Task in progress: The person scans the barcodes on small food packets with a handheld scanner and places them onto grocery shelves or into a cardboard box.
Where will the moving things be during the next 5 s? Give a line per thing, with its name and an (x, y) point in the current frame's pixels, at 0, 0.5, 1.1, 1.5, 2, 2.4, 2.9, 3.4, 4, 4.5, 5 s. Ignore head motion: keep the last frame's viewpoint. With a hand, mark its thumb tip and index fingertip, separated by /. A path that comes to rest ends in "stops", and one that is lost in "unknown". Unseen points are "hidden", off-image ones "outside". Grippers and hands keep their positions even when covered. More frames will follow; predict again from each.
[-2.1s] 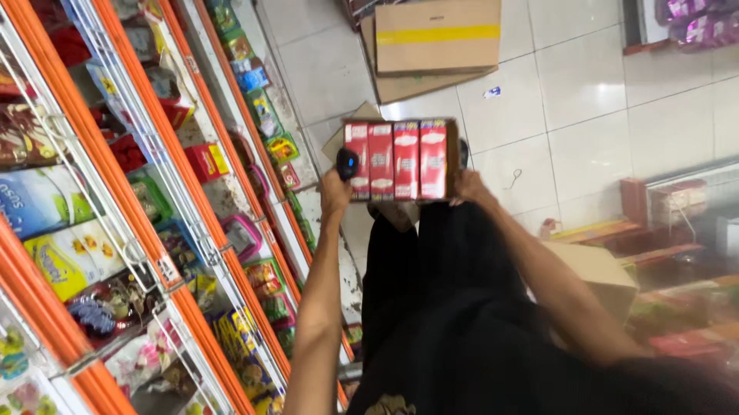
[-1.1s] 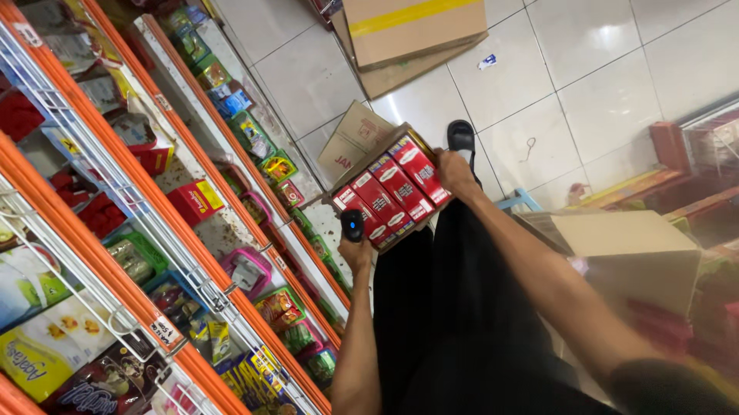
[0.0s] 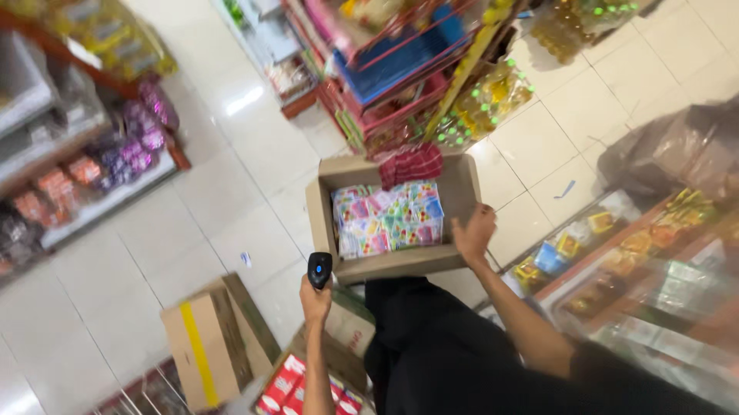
black handheld barcode scanner: (319, 270) (327, 233) outside outside outside outside outside outside outside outside outside
large open cardboard box of colorful packets: (395, 217) (403, 206) (324, 302) outside outside outside stops
left hand: (328, 276)/(320, 271) (336, 245)/(327, 229) outside outside outside outside outside outside outside outside outside
right hand: (456, 219)/(476, 203) (462, 201)/(462, 187) (385, 223)/(379, 211) (236, 374)/(217, 376) outside outside outside outside outside outside outside

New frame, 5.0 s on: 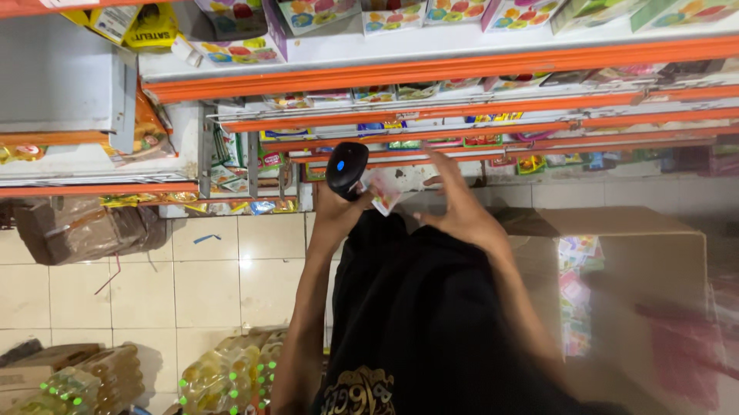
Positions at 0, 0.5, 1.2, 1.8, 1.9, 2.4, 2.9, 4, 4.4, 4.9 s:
black handheld barcode scanner: (346, 168) (309, 145) (351, 124) (346, 145) (345, 143) (339, 143) (333, 145) (327, 142) (318, 143) (363, 199)
pink Nutrijell packet: (382, 190) (376, 160) (384, 120) (321, 101) (319, 104) (332, 93) hidden hidden hidden hidden
left hand: (376, 194)/(363, 191) (352, 161)/(335, 161) (337, 148)/(340, 111) (330, 165)/(338, 132) (329, 165)/(337, 126) (320, 162)/(331, 135) (310, 160)/(324, 126) (302, 152)/(324, 125) (302, 156)/(322, 121) (357, 205)/(374, 192)
right hand: (415, 216)/(430, 142) (391, 168)/(383, 132) (409, 130)/(404, 119) (340, 115)/(326, 102) (340, 117)/(329, 102) (345, 100)/(334, 81) (340, 95)/(336, 79) (329, 84)/(338, 74) (335, 96)/(333, 70) (409, 170)/(414, 148)

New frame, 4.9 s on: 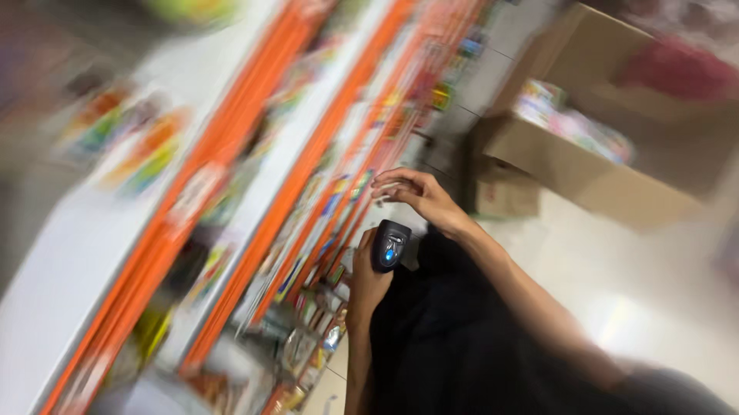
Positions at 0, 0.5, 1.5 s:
black handheld barcode scanner: (390, 246) (571, 171) (569, 117)
left hand: (392, 253)/(390, 232) (555, 180)/(577, 161) (596, 137)/(591, 117)
right hand: (394, 194)/(378, 179) (656, 147)/(654, 144) (598, 80)/(600, 85)

